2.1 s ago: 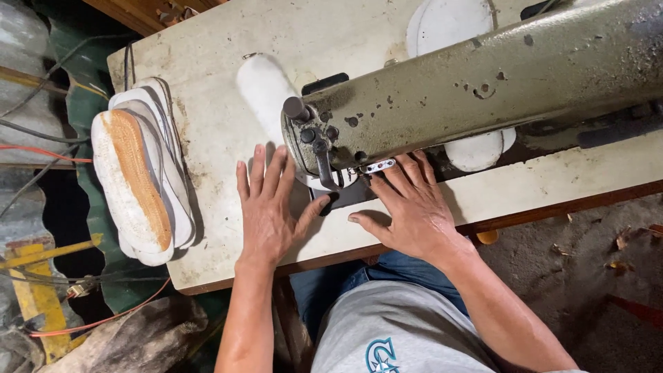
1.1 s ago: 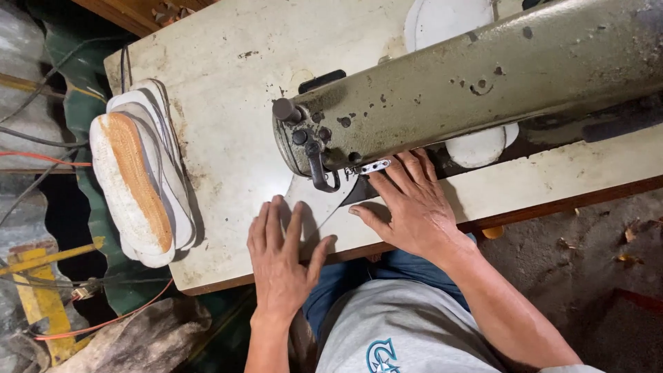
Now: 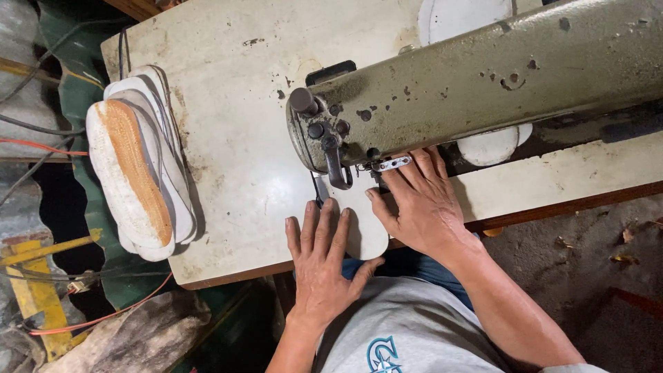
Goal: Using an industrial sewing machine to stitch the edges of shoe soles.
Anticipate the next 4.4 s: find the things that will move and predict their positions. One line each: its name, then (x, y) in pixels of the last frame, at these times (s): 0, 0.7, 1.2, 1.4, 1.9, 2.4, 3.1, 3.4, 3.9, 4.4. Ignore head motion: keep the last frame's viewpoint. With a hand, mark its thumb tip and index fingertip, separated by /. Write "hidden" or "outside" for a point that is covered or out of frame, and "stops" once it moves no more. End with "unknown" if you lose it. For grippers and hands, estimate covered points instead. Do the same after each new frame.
white shoe insole: (347, 192) (341, 173) (337, 155) (336, 147) (333, 132) (330, 117) (319, 104) (312, 108) (306, 99) (279, 138)
left hand: (382, 258)/(346, 210) (375, 246)/(341, 192) (371, 232)/(338, 184) (371, 228)/(335, 179) (365, 216)/(330, 181) (360, 211)/(327, 128) (357, 194)/(320, 116) (356, 190)/(311, 123) (291, 121)/(302, 65) (271, 138)/(269, 100)
right hand: (371, 192)/(388, 178) (373, 192)/(384, 176) (372, 191)/(387, 181) (372, 192)/(387, 180) (370, 193)/(377, 167) (369, 193)/(379, 171) (367, 191)/(381, 174) (367, 191)/(381, 174) (370, 193)/(380, 172) (374, 194)/(377, 167)

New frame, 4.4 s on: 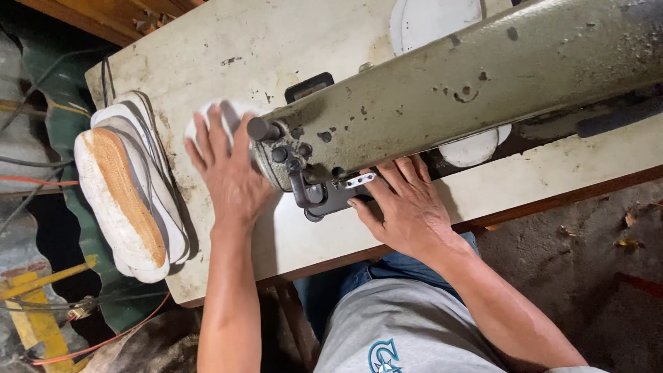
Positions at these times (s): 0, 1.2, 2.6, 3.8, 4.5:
white shoe insole: (264, 153) (334, 228) (326, 204) (313, 165) (304, 146)
left hand: (256, 154)/(250, 118) (330, 243)/(317, 209) (320, 225)/(303, 188) (302, 182)/(299, 149) (290, 114)/(281, 72)
right hand: (360, 203)/(361, 176) (357, 204)/(365, 182) (362, 282)/(360, 222) (353, 254)/(346, 231) (347, 242)/(341, 214)

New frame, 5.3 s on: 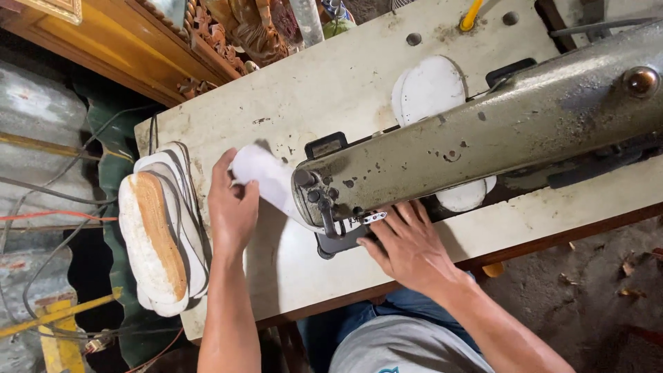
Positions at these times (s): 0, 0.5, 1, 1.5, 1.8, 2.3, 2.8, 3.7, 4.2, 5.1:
white shoe insole: (285, 191) (296, 241) (342, 251) (343, 239) (333, 218) (329, 205) (325, 193) (307, 180) (291, 211) (345, 256)
left hand: (252, 183)/(233, 151) (277, 267)/(263, 253) (356, 298)/(370, 300) (364, 296)/(378, 301) (345, 290)/(318, 248) (351, 275)/(327, 232) (345, 263)/(322, 220) (344, 247)/(321, 199) (330, 236)/(317, 223) (330, 248)/(317, 227)
right hand: (363, 244)/(372, 229) (382, 224)/(399, 240) (378, 219)/(388, 226) (365, 237)/(377, 231) (366, 237)/(376, 228) (368, 238)/(376, 227) (368, 237)/(374, 225) (369, 236)/(369, 219) (369, 238)/(371, 219) (368, 239)/(373, 223)

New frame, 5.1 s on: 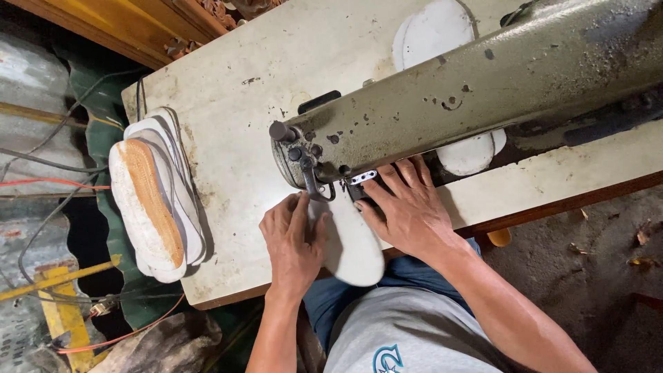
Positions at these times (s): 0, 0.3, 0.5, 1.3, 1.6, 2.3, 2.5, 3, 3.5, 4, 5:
white shoe insole: (338, 224) (336, 213) (334, 204) (327, 182) (324, 173) (315, 155) (312, 155) (296, 163) (294, 192) (312, 216) (334, 204)
left hand: (323, 216)/(308, 193) (323, 210)/(308, 189) (318, 208)/(307, 187) (330, 209)/(314, 195) (330, 208)/(312, 198) (337, 217)/(309, 170) (337, 217)/(307, 165) (330, 219)/(307, 188) (333, 219)/(316, 196) (325, 216)/(305, 193) (331, 217)/(313, 198)

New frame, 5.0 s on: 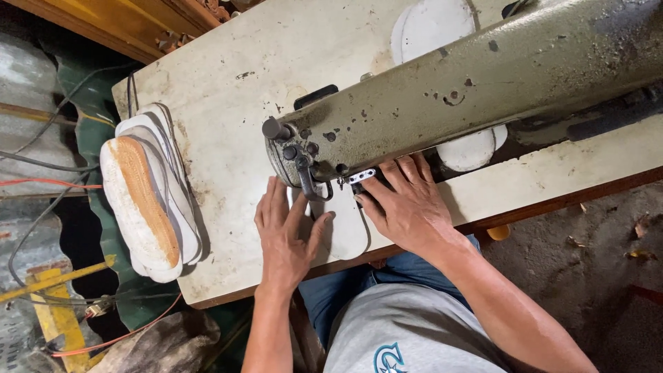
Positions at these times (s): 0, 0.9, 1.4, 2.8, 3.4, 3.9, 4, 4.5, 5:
white shoe insole: (331, 202) (317, 168) (304, 158) (280, 129) (264, 137) (256, 133) (255, 133) (249, 129) (242, 128)
left hand: (329, 215)/(311, 196) (319, 201)/(307, 176) (283, 148)/(267, 109) (280, 141)/(222, 107) (262, 147)/(217, 128) (259, 145)/(219, 129) (259, 144)/(217, 128) (254, 140)/(218, 127) (248, 140)/(214, 129)

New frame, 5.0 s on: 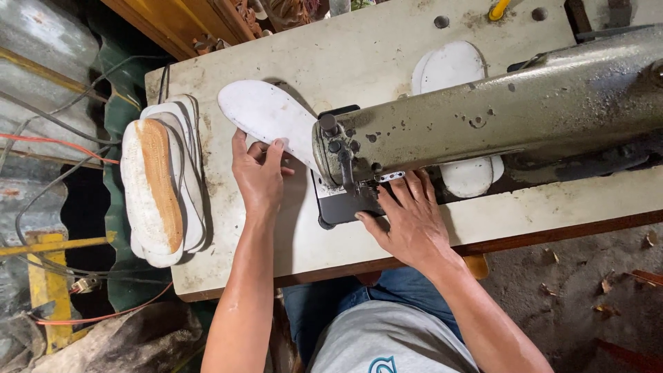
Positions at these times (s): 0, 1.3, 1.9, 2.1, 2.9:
white shoe insole: (280, 125) (156, 183) (161, 185) (160, 194) (160, 194)
left hand: (277, 139)/(246, 125) (128, 181)/(94, 155) (213, 202)/(192, 179) (248, 204)/(231, 176) (324, 208)/(304, 182)
right hand: (369, 216)/(375, 188) (363, 218)/(370, 187) (383, 213)/(387, 190) (446, 208)/(451, 188) (456, 186)/(461, 169)

